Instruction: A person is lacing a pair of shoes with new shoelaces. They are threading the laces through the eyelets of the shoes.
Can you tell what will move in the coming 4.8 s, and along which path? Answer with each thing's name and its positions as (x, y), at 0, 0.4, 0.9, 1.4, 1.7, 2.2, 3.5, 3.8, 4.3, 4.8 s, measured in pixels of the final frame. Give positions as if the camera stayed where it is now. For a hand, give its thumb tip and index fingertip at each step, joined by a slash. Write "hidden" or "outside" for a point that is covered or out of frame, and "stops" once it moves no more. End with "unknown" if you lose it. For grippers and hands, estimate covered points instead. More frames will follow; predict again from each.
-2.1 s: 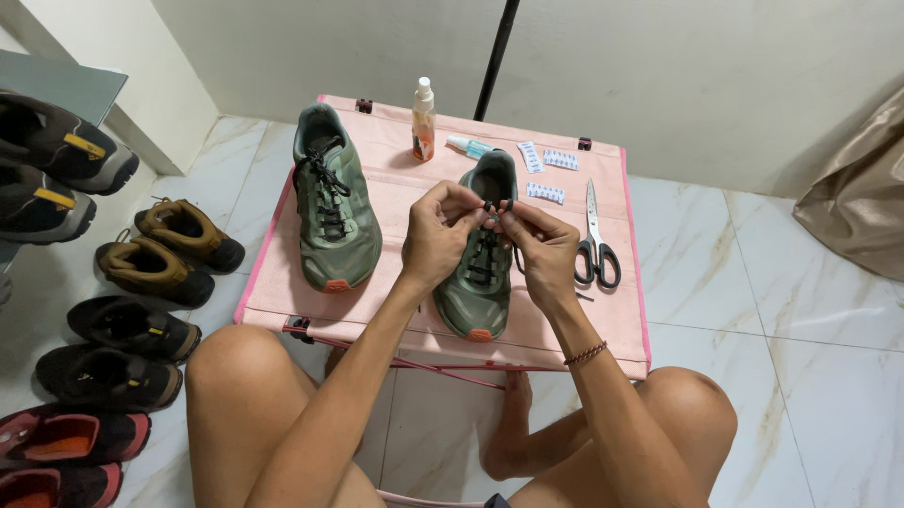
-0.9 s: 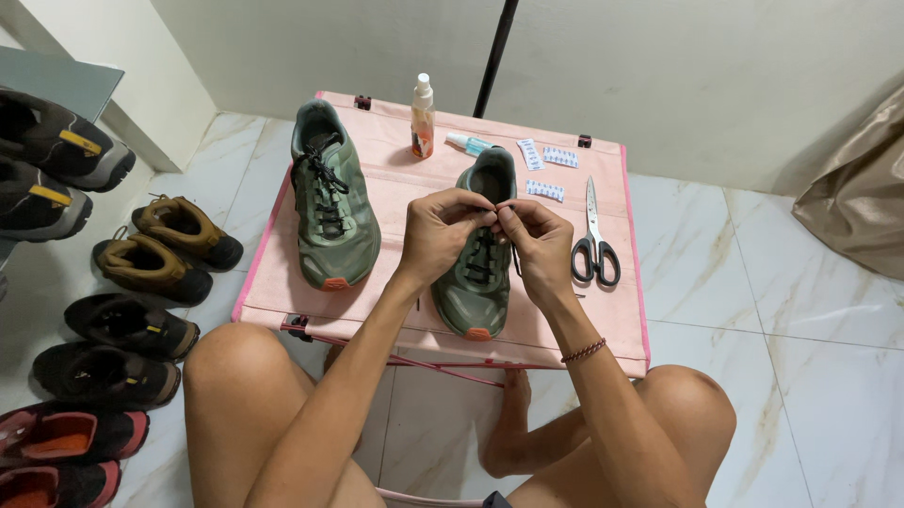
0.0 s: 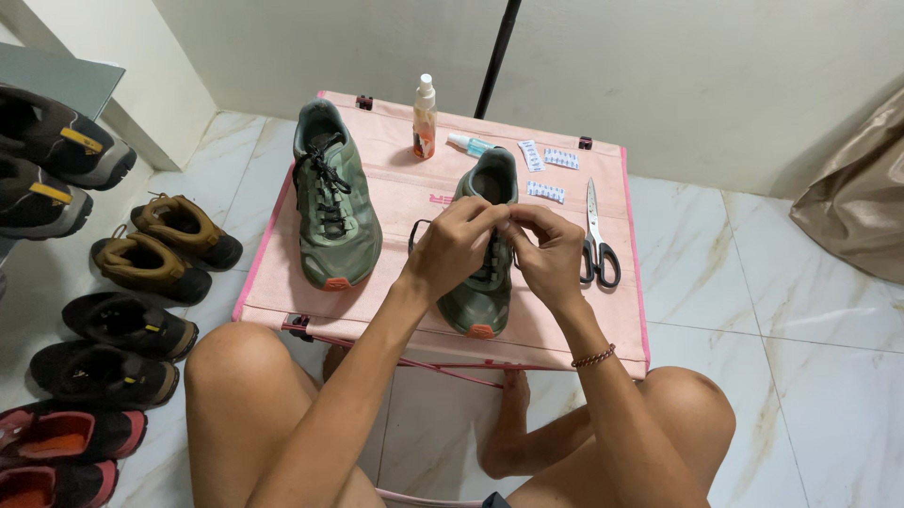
left hand: (488, 216)/(513, 218) (483, 222)/(501, 177) (498, 240)/(481, 191) (467, 216)/(451, 193) (456, 213)/(434, 190) (456, 214)/(434, 191) (484, 213)/(490, 212) (487, 216)/(491, 214) (499, 218)/(501, 217) (496, 218)/(495, 210)
right hand: (498, 218)/(500, 210) (499, 219)/(497, 210) (507, 217)/(505, 210) (514, 223)/(512, 222) (522, 223)/(520, 227) (529, 225)/(528, 227) (542, 220)/(548, 224) (526, 234)/(529, 227) (514, 216)/(510, 242) (507, 216)/(503, 213)

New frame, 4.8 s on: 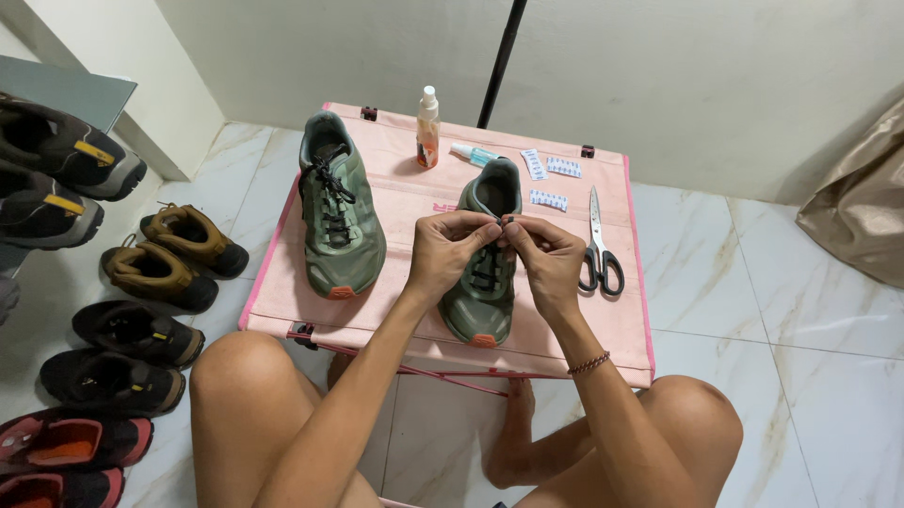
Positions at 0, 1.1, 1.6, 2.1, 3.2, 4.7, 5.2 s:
left hand: (500, 226)/(498, 219) (503, 230)/(504, 225) (502, 235)/(503, 227) (500, 237)/(504, 233) (485, 239)/(490, 194) (473, 236)/(443, 211) (472, 241)/(450, 205)
right hand: (511, 224)/(507, 221) (499, 240)/(499, 222) (508, 225)/(504, 219) (506, 225)/(502, 220) (500, 233)/(500, 225) (525, 237)/(526, 235) (536, 237)/(534, 225)

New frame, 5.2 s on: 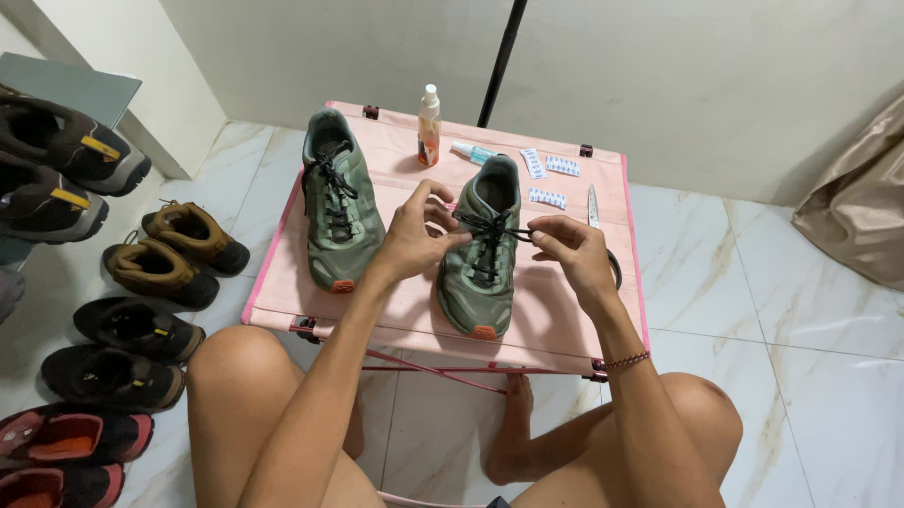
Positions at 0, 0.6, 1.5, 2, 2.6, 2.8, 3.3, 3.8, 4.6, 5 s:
green sneaker with orange toe: (480, 251) (480, 251) (488, 245) (486, 235) (486, 232) (484, 229) (481, 237) (505, 238) (524, 230) (541, 216)
black shoelace: (490, 230) (496, 224) (504, 219) (495, 210) (495, 210) (495, 210) (479, 213) (471, 218) (486, 232) (491, 235)
left hand: (470, 237)/(449, 201) (487, 203)/(487, 208) (496, 203)/(496, 207) (482, 191)/(486, 202) (478, 192)/(475, 198) (478, 191)/(474, 196) (464, 194)/(466, 200) (470, 188)/(474, 195) (517, 243)/(498, 219) (535, 265)/(514, 182)
right hand: (534, 233)/(532, 221) (512, 215)/(504, 208) (510, 230)/(538, 205) (475, 304)/(511, 231) (470, 294)/(508, 229) (459, 287)/(501, 224) (542, 229)/(536, 221) (533, 230)/(512, 227) (544, 255)/(538, 207) (540, 262)/(537, 203)

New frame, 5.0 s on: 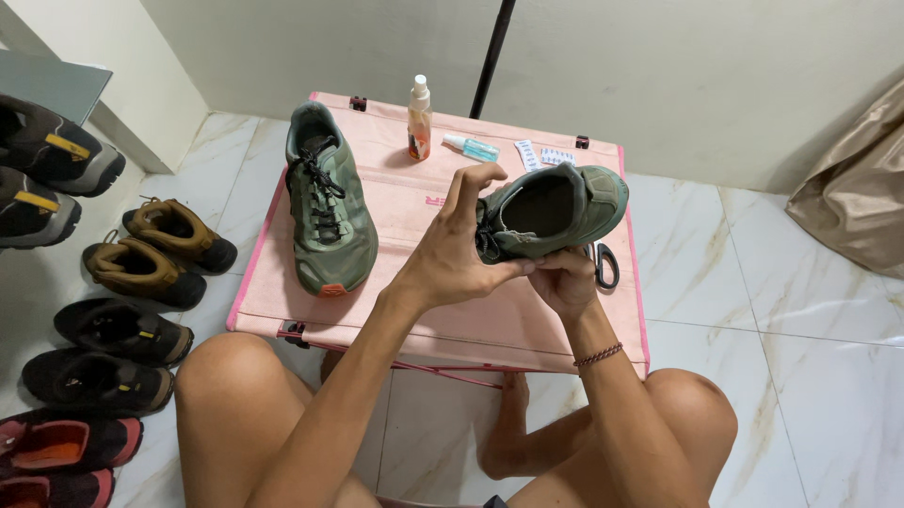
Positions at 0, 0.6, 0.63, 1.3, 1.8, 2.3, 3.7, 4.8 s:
green sneaker with orange toe: (537, 217) (482, 232) (477, 234) (463, 248) (465, 250) (463, 248) (474, 241) (478, 257)
black shoelace: (484, 236) (471, 233) (470, 236) (465, 245) (467, 247) (467, 247) (485, 256) (478, 270)
black-handled scissors: (602, 261) (602, 261) (588, 236) (590, 237) (578, 217) (577, 235) (583, 226) (576, 260)
left hand: (531, 268)/(508, 182) (479, 262)/(479, 187) (476, 263)/(478, 191) (450, 273)/(467, 210) (448, 272)/(470, 208) (448, 271)/(469, 208) (451, 256)/(491, 205) (447, 277)/(509, 233)
right hand: (535, 261)/(532, 200) (561, 252)/(563, 238) (569, 254)/(574, 245) (584, 263)/(598, 248) (594, 246)/(586, 212) (601, 257)/(588, 227) (607, 260)/(595, 222) (595, 275)/(596, 241)

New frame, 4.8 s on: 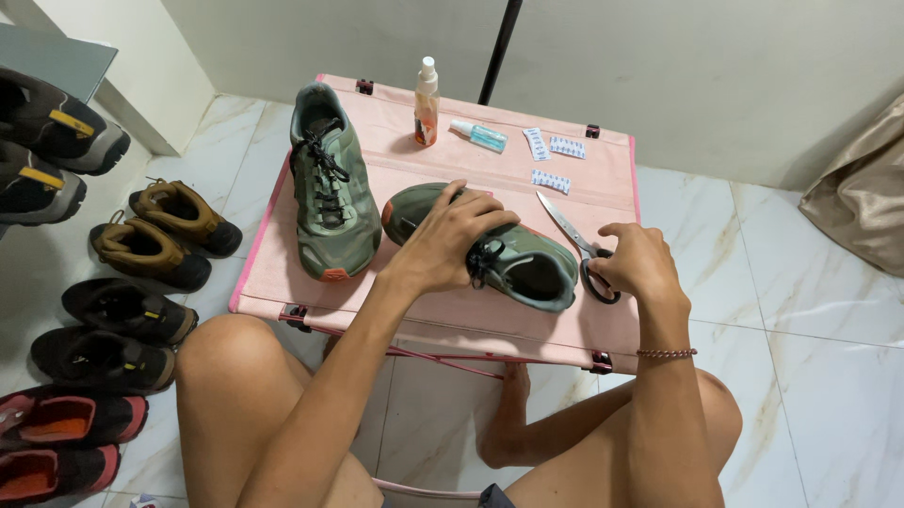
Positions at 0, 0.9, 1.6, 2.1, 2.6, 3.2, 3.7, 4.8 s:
green sneaker with orange toe: (483, 246) (487, 232) (470, 230) (472, 231) (470, 230) (469, 222) (474, 206) (483, 215)
black shoelace: (483, 258) (490, 214) (477, 206) (474, 196) (467, 204) (463, 184) (458, 175) (465, 180)
black-handled scissors: (583, 251) (612, 260) stops
orange spray bottle with white top: (427, 103) (427, 103) (427, 103) (427, 103) (450, 80) (606, 213) (579, 224) (545, 208)
left hand: (452, 265)/(516, 222) (453, 234)/(462, 190) (464, 236)/(459, 163) (455, 224)/(448, 159) (458, 230)/(429, 181) (443, 210)/(430, 168) (438, 200)/(423, 158) (446, 205)/(426, 165)
right hand: (602, 267)/(604, 233) (531, 245)/(531, 228) (498, 245)/(508, 241) (435, 111)/(466, 79) (440, 66)/(451, 67) (618, 167)/(585, 186) (588, 156)/(555, 212) (533, 200)/(533, 252)

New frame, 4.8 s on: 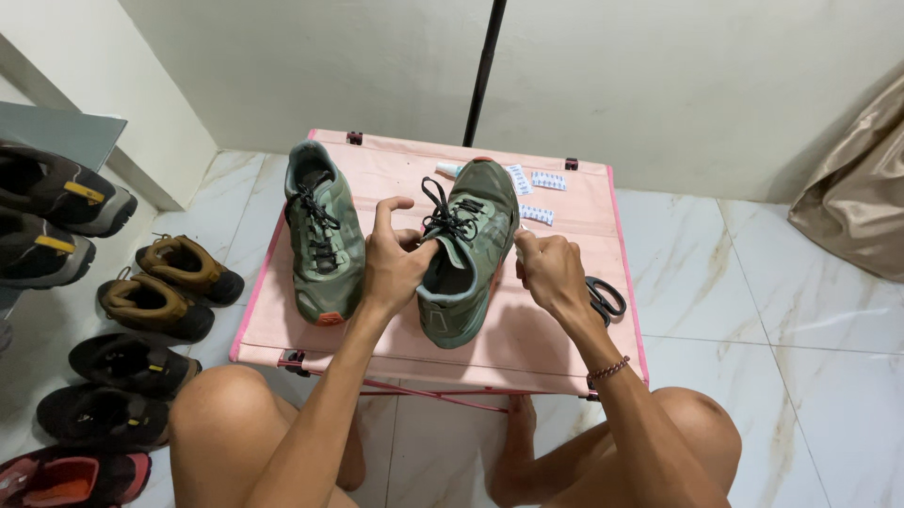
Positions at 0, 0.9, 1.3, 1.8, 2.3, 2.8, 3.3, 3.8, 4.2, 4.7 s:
black shoelace: (448, 219) (459, 223) (468, 228) (467, 227) (467, 219) (470, 227) (484, 240) (488, 248) (476, 265) (484, 246)
orange spray bottle with white top: (524, 240) (537, 264) (586, 242) (590, 212) (533, 231) (498, 199) (466, 168) (434, 139) (420, 158) (417, 157)
left hand: (432, 243)/(410, 207) (457, 296)/(439, 210) (412, 292)/(430, 217) (463, 303)/(418, 248) (477, 287)/(422, 246) (462, 300)/(426, 253) (472, 309)/(426, 248) (448, 320)/(423, 246) (452, 323)/(429, 253) (464, 320)/(425, 247)
right hand: (513, 233)/(518, 282) (508, 294)/(516, 265) (544, 272)/(548, 251) (551, 200)/(557, 192) (522, 212)/(522, 263) (573, 176)/(554, 230) (579, 168)/(559, 218) (420, 142)/(431, 117) (407, 176)/(426, 143) (559, 158)/(549, 149)

